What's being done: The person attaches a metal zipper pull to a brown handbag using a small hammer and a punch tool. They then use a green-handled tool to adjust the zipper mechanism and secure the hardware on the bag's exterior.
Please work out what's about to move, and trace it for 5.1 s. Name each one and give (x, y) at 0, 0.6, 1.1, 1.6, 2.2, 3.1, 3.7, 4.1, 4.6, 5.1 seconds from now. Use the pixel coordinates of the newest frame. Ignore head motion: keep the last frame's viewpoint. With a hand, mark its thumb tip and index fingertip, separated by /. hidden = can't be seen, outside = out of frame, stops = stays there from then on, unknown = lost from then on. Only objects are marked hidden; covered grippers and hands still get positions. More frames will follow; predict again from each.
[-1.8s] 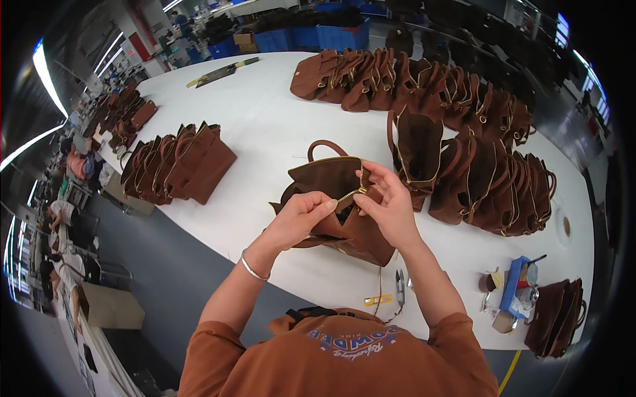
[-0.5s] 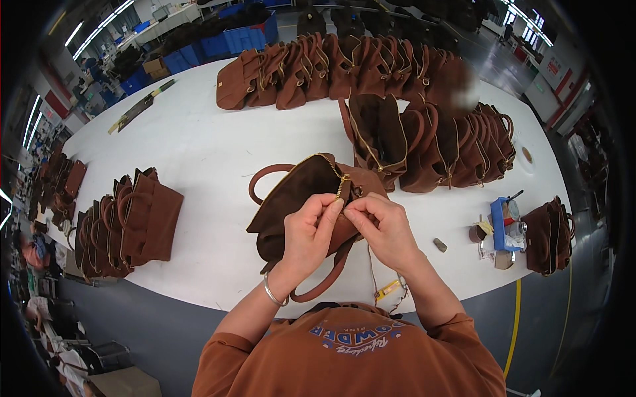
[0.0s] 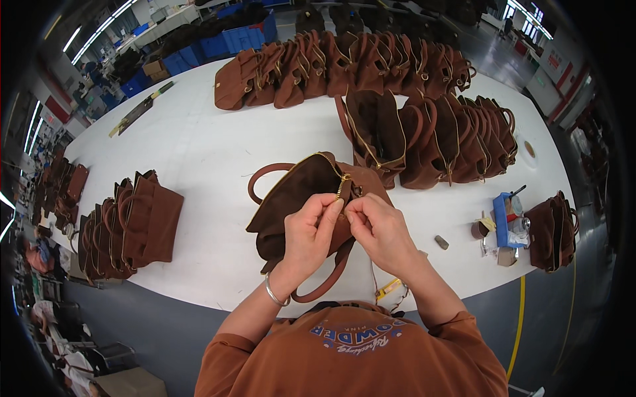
brown handbag with gold zipper: (313, 208) (325, 209) (354, 209) (356, 208) (360, 209) (329, 215) (341, 242) (339, 232) (337, 233) (337, 238)
slim wooden tool with metal ends: hidden hidden (427, 241) (420, 235) (500, 219) (533, 225) (506, 177) (436, 173) (428, 184) (426, 204)
left hand: (339, 203)/(337, 198) (337, 205)/(335, 196) (343, 213)/(350, 197) (354, 228)/(355, 197) (359, 237)/(359, 204) (257, 227)/(253, 191) (333, 223)/(328, 192) (367, 224)/(364, 192) (369, 227)/(370, 195) (369, 235)/(369, 201)
right hand: (351, 217)/(353, 212) (400, 209)/(396, 221) (464, 239)/(463, 236) (406, 254)/(410, 250) (475, 217)/(472, 218) (530, 225)/(531, 226) (493, 177)/(489, 176) (395, 199)/(393, 193) (391, 204)/(394, 198) (389, 215)/(393, 206)

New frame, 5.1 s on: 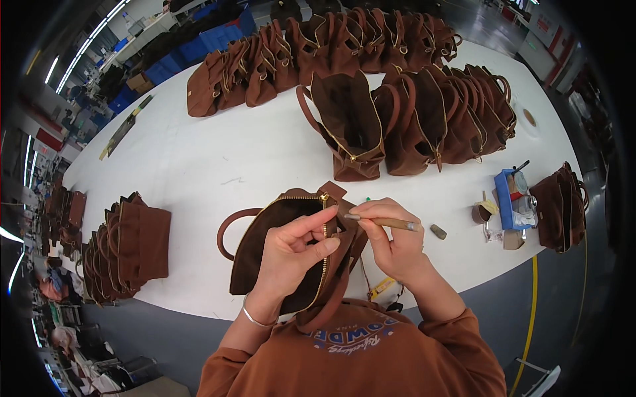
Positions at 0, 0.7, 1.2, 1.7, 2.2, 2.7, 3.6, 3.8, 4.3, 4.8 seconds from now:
brown handbag with gold zipper: (300, 253) (299, 253) (299, 253) (295, 247) (293, 255) (289, 225) (276, 191) (279, 195) (273, 198) (278, 199)
slim wooden tool with metal ends: (384, 221) (380, 221) (383, 217) (436, 221) (427, 228) stops
left hand: (337, 246)/(334, 207) (335, 249)/(330, 208) (330, 249)/(324, 208) (297, 245)/(293, 199) (306, 254)/(301, 220) (249, 199)/(285, 192) (289, 234)/(299, 225) (293, 233)/(307, 229) (259, 226)/(279, 230) (283, 227)/(299, 228)
right hand: (355, 223)/(358, 214) (350, 228)/(354, 217) (363, 217)/(364, 211) (435, 223)/(440, 226) (321, 186)/(321, 203) (306, 253)/(303, 239) (331, 254)/(331, 249) (335, 257)/(334, 253) (329, 270)/(325, 265) (329, 250)/(325, 242)

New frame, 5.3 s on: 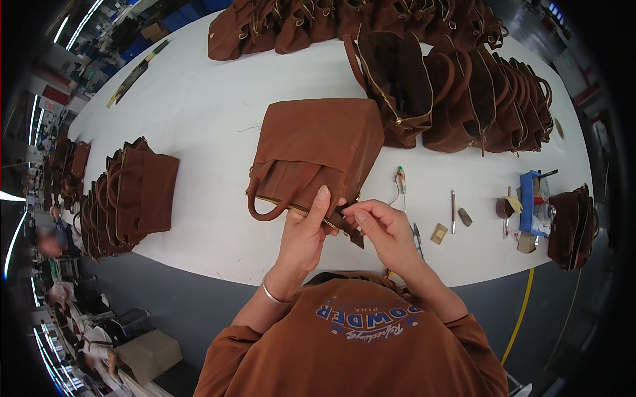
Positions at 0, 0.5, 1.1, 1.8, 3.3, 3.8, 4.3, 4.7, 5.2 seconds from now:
brown handbag with gold zipper: (316, 159) (319, 160) (316, 160) (323, 160) (321, 165) (322, 167) (328, 171) stops
green-handled awl on a cord: (401, 183) (401, 183) (401, 183) (401, 183) (407, 184) (428, 190) (394, 223) stops
left hand: (319, 189)/(335, 193) (321, 197)/(344, 204) (318, 215)/(328, 196) (332, 212)/(332, 194) (336, 222)/(336, 208) (335, 224)/(335, 210) (337, 231)/(340, 216) stops
right hand: (358, 214)/(347, 214) (349, 222)/(343, 216) (340, 220)/(336, 214) (334, 212)/(336, 205) (411, 210)/(412, 206) (412, 205)/(414, 199) (362, 227)/(373, 216) (361, 228)/(371, 220) (359, 231)/(367, 222)

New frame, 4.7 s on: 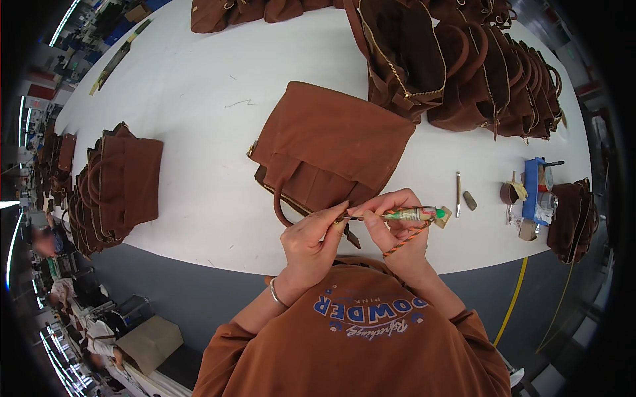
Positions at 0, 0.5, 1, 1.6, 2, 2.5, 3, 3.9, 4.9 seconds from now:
brown handbag with gold zipper: (328, 151) (329, 150) (327, 151) (328, 146) (328, 145) (328, 147) (329, 146) (330, 147) (318, 122)
green-handled awl on a cord: (403, 214) (402, 215) (378, 236) (405, 204) (402, 205) (403, 206) (404, 201) (405, 203) (386, 208)
left hand: (341, 219)/(343, 203) (340, 220)/(343, 203) (336, 221)/(344, 205) (336, 217)/(340, 202) (339, 218)/(342, 203) (340, 218)/(344, 205) (339, 218)/(344, 205) (339, 220)/(343, 207) (295, 143)/(303, 156)
right hand: (366, 218)/(378, 209) (363, 220)/(373, 211) (353, 232)/(357, 221) (372, 211)/(378, 204) (367, 212)/(371, 207) (364, 211)/(369, 208) (371, 204)/(368, 209) (371, 208)/(377, 206) (346, 207)/(359, 189)

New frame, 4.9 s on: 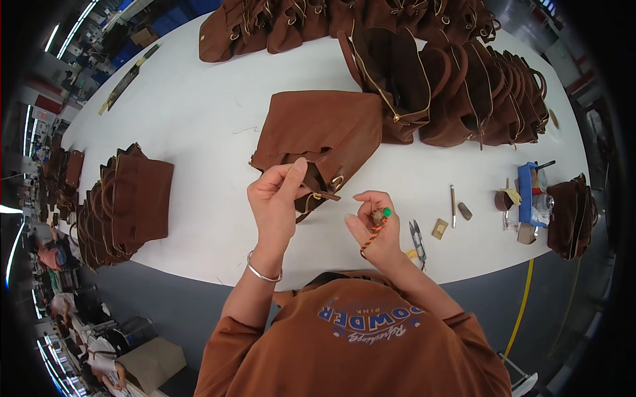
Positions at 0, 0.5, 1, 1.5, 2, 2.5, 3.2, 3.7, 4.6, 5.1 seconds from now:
brown handbag with gold zipper: (318, 144) (317, 147) (315, 155) (330, 158) (327, 161) (284, 157) (301, 159) (312, 155) (244, 177) (255, 174)
green-handled awl on a cord: (380, 215) (404, 198) (432, 195) (361, 205) (411, 241) (428, 204) (400, 207) (388, 225) (329, 249) (342, 244)
left hand: (299, 163)/(306, 174) (306, 207)/(296, 186) (335, 206)/(324, 200) (335, 228)/(330, 219) (318, 225)/(319, 220) (318, 223)/(308, 216) (327, 229)/(322, 221) (329, 231)/(324, 223) (300, 221)/(297, 198) (285, 206)/(284, 196)
right hand: (346, 219)/(357, 203) (358, 176)/(352, 186) (364, 164)/(364, 168) (323, 175)/(337, 172) (363, 196)/(369, 180) (394, 192)/(377, 189) (348, 220)/(356, 211) (342, 230)/(347, 222) (314, 209)/(312, 195) (326, 204)/(322, 193)

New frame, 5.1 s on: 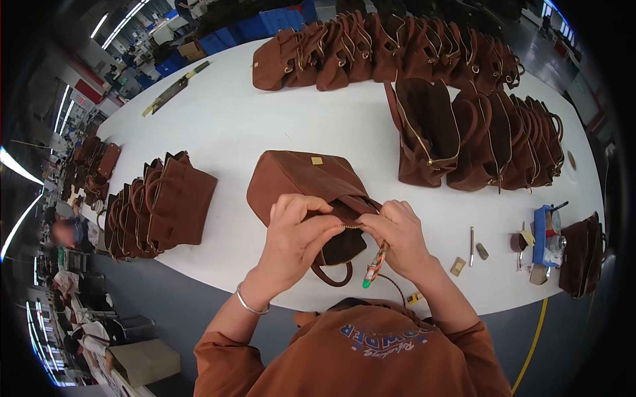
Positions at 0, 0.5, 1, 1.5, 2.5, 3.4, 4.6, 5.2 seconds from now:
brown handbag with gold zipper: (310, 198) (316, 206) (315, 198) (314, 183) (327, 179) (340, 181) (306, 202) (304, 201)
green-handled awl on a cord: (375, 266) (384, 270) (399, 239) (401, 238) (394, 266) (422, 251) (397, 230) (377, 230)
left hand: (334, 228)/(334, 220) (340, 229)/(339, 228) (330, 229)/(321, 211) (329, 233)/(310, 213) (313, 235)/(303, 204) (337, 236)/(340, 228) (267, 237)/(253, 228) (265, 239)/(269, 240)
right hand: (365, 232)/(364, 222) (363, 235)/(366, 229) (374, 205)/(373, 209) (370, 202)/(368, 205) (369, 211)/(369, 211) (396, 211)/(391, 219) (378, 211)/(368, 216) (364, 227)/(359, 238)

